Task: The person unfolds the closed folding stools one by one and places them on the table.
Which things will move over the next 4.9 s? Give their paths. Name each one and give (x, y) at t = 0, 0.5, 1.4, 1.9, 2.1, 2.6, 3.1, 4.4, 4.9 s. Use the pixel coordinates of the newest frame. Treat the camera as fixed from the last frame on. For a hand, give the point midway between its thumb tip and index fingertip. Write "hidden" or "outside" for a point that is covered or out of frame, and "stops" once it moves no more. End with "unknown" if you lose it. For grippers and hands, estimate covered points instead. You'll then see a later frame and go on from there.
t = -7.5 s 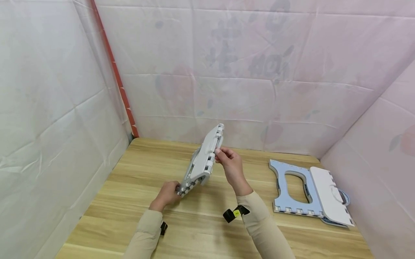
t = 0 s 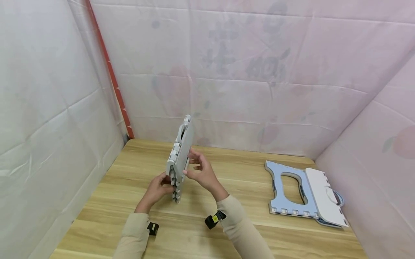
left hand: (180, 185) (181, 186) (181, 186) (181, 186) (182, 186) (181, 184) (179, 184) (171, 185) (169, 184)
right hand: (193, 162) (191, 175) (183, 182) (183, 182) (184, 182) (187, 183) (190, 184) (192, 185) (193, 185)

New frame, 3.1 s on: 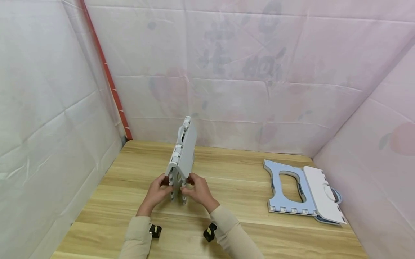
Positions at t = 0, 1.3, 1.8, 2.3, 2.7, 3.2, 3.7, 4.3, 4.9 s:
left hand: (178, 185) (170, 186) (168, 185) (165, 184) (164, 183) (163, 182) (162, 181) stops

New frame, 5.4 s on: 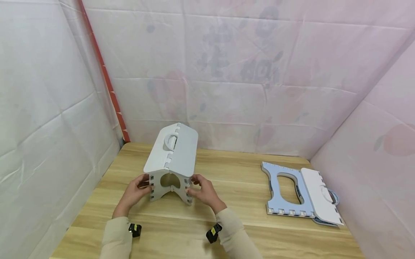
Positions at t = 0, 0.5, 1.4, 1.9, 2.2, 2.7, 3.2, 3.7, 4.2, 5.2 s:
left hand: (157, 184) (155, 181) (156, 171) (163, 170) (164, 170) (164, 171) (165, 172) (166, 172) (165, 169) (186, 173)
right hand: (193, 186) (196, 178) (193, 169) (183, 168) (179, 169) (180, 168) (180, 169) (180, 170) (181, 169) (202, 169)

